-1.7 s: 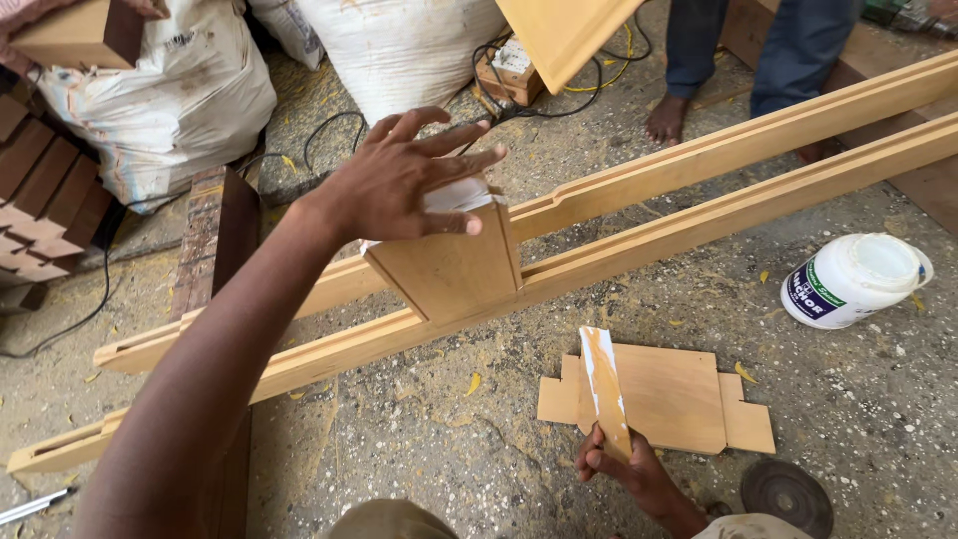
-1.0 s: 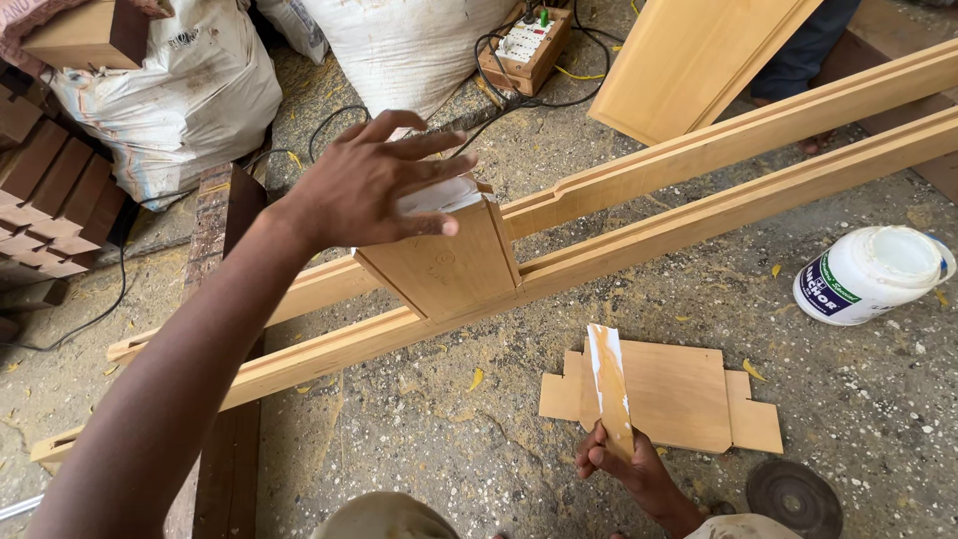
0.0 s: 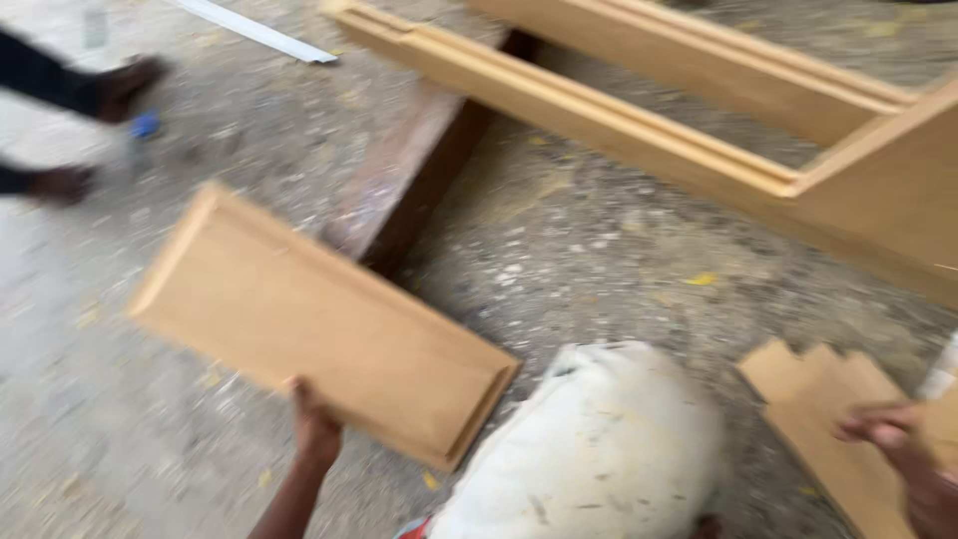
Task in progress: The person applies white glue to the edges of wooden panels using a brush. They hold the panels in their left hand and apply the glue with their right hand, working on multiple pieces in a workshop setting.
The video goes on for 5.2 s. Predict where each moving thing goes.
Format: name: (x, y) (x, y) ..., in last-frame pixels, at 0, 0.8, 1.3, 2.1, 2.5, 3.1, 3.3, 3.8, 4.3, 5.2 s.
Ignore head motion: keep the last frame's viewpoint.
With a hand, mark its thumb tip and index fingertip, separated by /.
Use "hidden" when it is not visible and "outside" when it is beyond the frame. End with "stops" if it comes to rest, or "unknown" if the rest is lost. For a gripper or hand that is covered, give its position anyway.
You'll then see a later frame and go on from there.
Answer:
flat wooden glue spreader stick: (940, 401) outside outside outside outside outside outside outside (919, 247) (855, 290)
short wooden rail with stepped tenons: (846, 449) (846, 449) (870, 394) outside (907, 368) outside outside outside (385, 75) (403, 160)
rectangular bevelled wooden panel: (322, 326) hidden hidden hidden hidden hidden hidden (137, 255) stops
left hand: (303, 388)/(325, 380) (784, 374)/(807, 332) (876, 460)/outside outside (927, 316)/(927, 299) outside outside outside (384, 123)/(424, 58) (378, 113)/(369, 74)
right hand: (902, 421)/(882, 412) outside outside outside outside outside outside outside outside/(851, 297) outside/(827, 315)

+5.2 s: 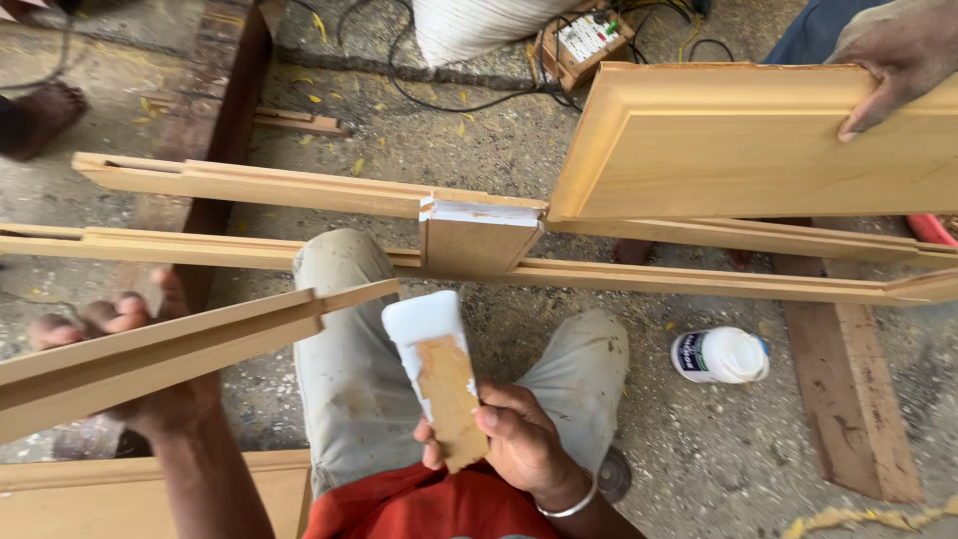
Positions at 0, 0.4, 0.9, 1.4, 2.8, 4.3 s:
flat wooden glue spreader stick: (439, 380) (463, 387) (440, 387) (421, 393) (465, 303) (379, 236)
short wooden rail with stepped tenons: (142, 364) (110, 354) (124, 358) (77, 405) (79, 199) (175, 185)
left hand: (101, 365)/(82, 336) (145, 353)/(120, 312) (159, 317)/(145, 309) (112, 341)/(119, 311) (151, 271)/(169, 207) (215, 257)/(231, 200)
right hand: (487, 410)/(438, 394) (498, 418)/(452, 407) (480, 411)/(439, 396) (458, 422)/(414, 398) (496, 345)/(462, 312) (431, 297)/(419, 273)

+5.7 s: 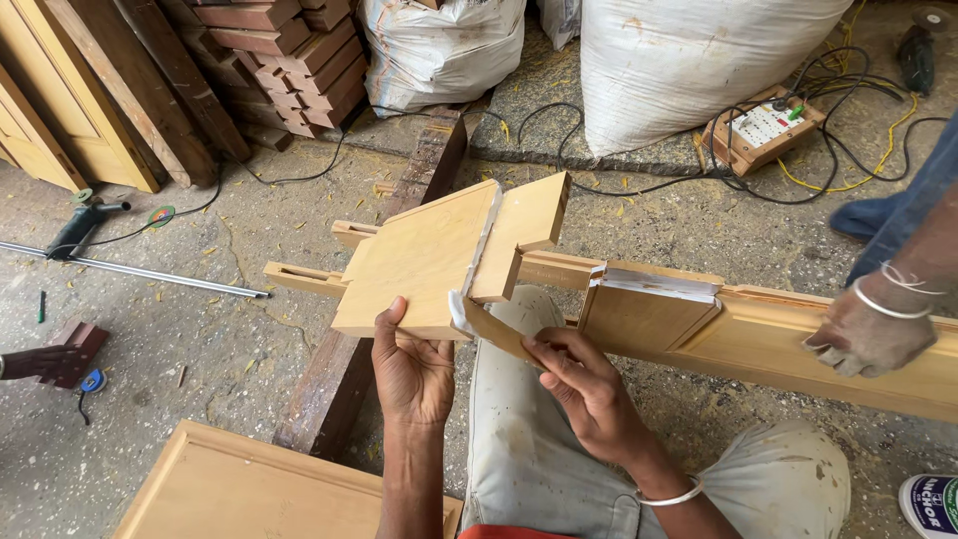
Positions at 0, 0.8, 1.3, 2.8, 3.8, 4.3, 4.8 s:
flat wooden glue spreader stick: (500, 332) (535, 374) (564, 342) (513, 388) (523, 469) (471, 402) (501, 477)
short wooden rail with stepped tenons: (431, 262) (443, 303) (434, 304) (414, 280) (434, 308) (439, 305) (435, 311)
left hand: (397, 305)/(410, 284) (369, 322)/(418, 287) (363, 327)/(412, 294) (343, 290)/(370, 270) (375, 304)/(402, 294) (384, 305)/(412, 296) (379, 313)/(410, 305)
right hand: (542, 378)/(527, 341) (606, 366)/(576, 354) (597, 352)/(554, 335) (579, 407)/(542, 376) (598, 443)/(560, 433) (547, 397)/(508, 384) (568, 440)/(530, 433)

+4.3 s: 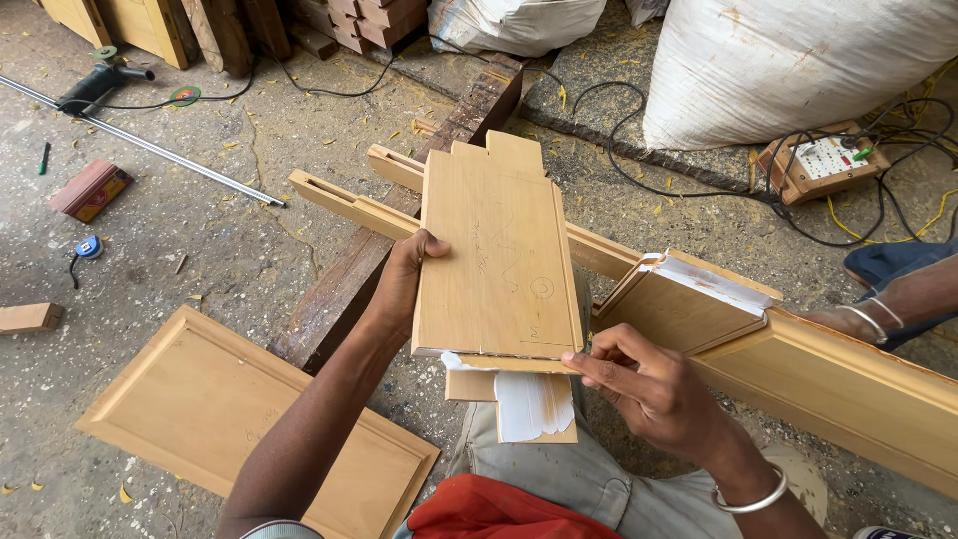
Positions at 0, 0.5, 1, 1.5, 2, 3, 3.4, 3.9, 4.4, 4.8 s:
flat wooden glue spreader stick: (516, 364) (532, 445) (559, 374) (641, 398) (600, 376) (471, 377) (500, 406) (503, 400) (561, 376) (522, 393)
short wooden rail with stepped tenons: (494, 258) (487, 263) (484, 259) (450, 232) (452, 248) (461, 287) (448, 286) stops
left hand: (441, 244)/(464, 242) (433, 251)/(459, 250) (424, 246)/(451, 242) (389, 238)/(411, 218) (429, 237)/(464, 242) (471, 285)/(517, 287) (482, 289)/(501, 289) (475, 292)/(510, 293) (475, 289)/(507, 292) (485, 291)/(511, 294)
right hand: (595, 377)/(562, 355) (607, 425)/(574, 409) (632, 392)/(605, 369) (701, 432)/(680, 411) (646, 404)/(610, 379) (555, 402)/(539, 379) (566, 431)/(560, 412) (556, 418)/(540, 392) (604, 406)/(600, 375) (566, 413)/(565, 396)

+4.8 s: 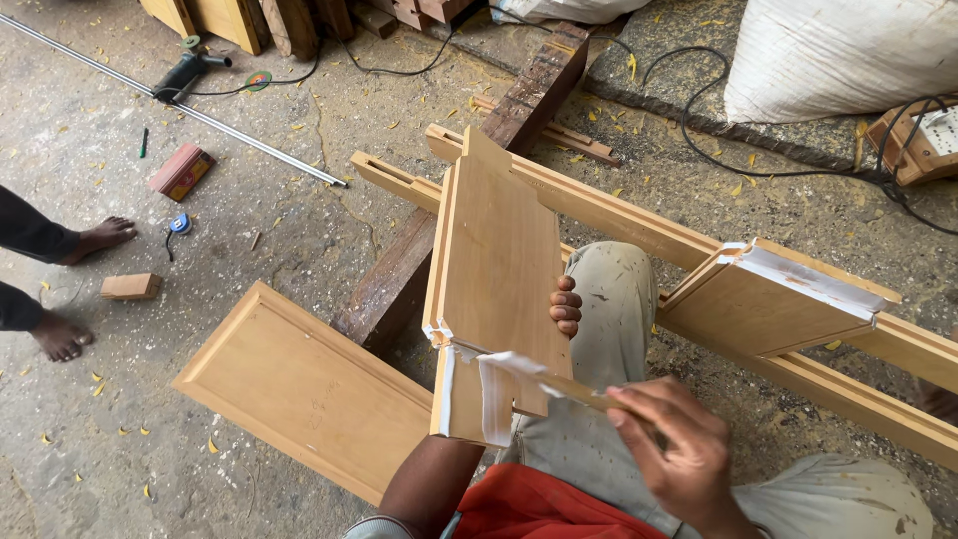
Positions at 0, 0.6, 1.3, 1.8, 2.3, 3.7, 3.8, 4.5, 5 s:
flat wooden glue spreader stick: (566, 386) (544, 396) (518, 468) (544, 377) (550, 399) (591, 469) (628, 468) (611, 421) (595, 411)
short wooden rail with stepped tenons: (497, 269) (492, 280) (493, 279) (489, 275) (474, 284) (476, 284) (476, 286) (492, 288) (499, 289)
left hand: (532, 278)/(559, 283) (522, 276)/(552, 280) (535, 277)/(556, 282) (543, 277)/(553, 276) (535, 272)/(540, 271) (550, 269)/(552, 272) (548, 268)/(550, 271) (557, 285)/(567, 287) (560, 287)/(575, 291)
right hand: (612, 411)/(611, 393) (605, 423)/(601, 411) (594, 445)/(590, 442) (607, 400)/(604, 383) (609, 431)/(596, 413) (626, 473)/(602, 470) (654, 477)/(635, 469) (672, 445)/(670, 425) (659, 438)/(662, 415)

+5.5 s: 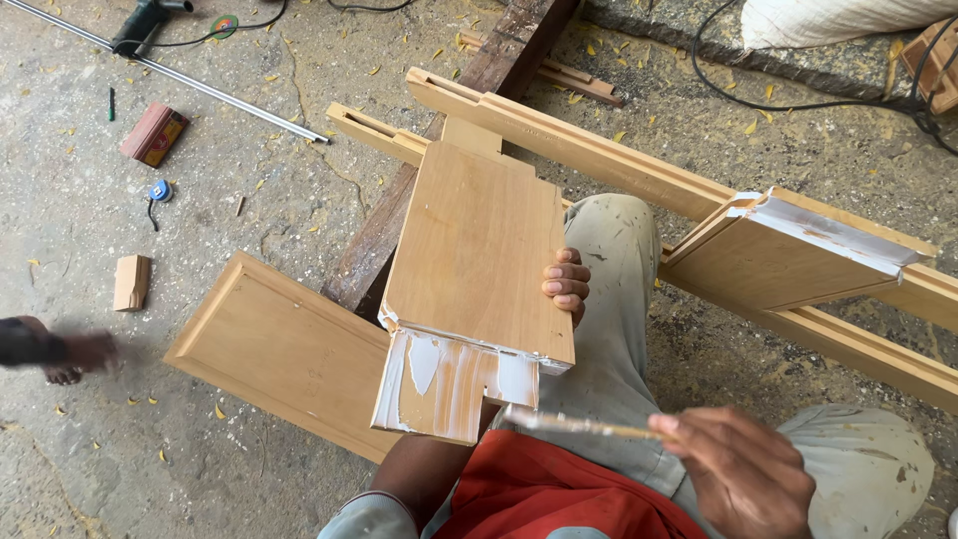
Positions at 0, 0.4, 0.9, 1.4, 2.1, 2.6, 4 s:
flat wooden glue spreader stick: (591, 427) (524, 362) (525, 358) (505, 450) (484, 364) (518, 373) (763, 361)
short wooden rail with stepped tenons: (482, 262) (493, 259) (497, 263) (494, 261) (490, 256) (478, 260) (424, 232)
left hand: (544, 254)/(556, 257) (540, 251)/(570, 260) (557, 261)/(567, 262) (534, 257)/(558, 261) (541, 260)/(554, 260) (541, 258)/(550, 259) (396, 187)/(434, 215)
right hand: (663, 431)/(660, 411) (605, 390)/(601, 370) (603, 387)/(600, 364) (582, 440)/(583, 420) (565, 397)/(560, 377) (592, 387)/(594, 369) (781, 394)/(759, 375)

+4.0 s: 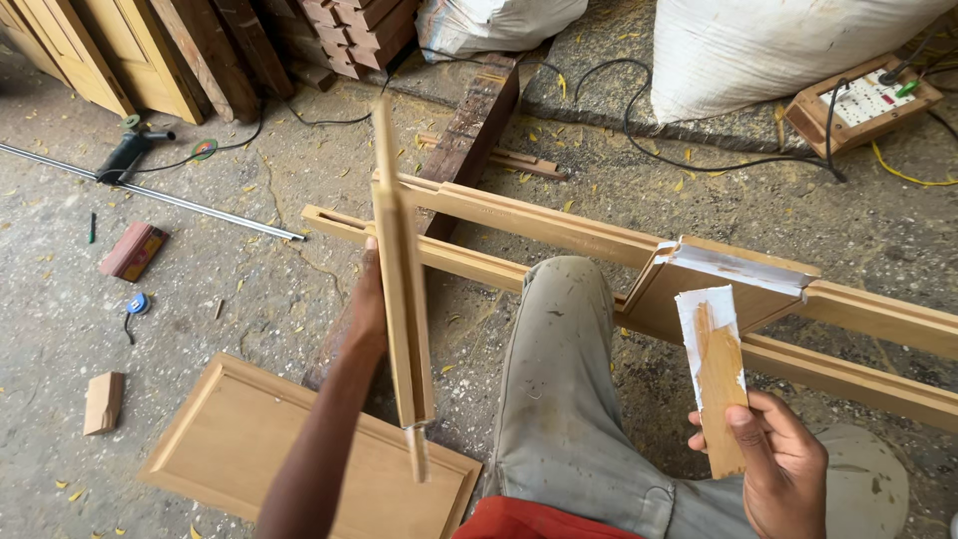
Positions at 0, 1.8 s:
right hand: (736, 409)/(718, 394) outside

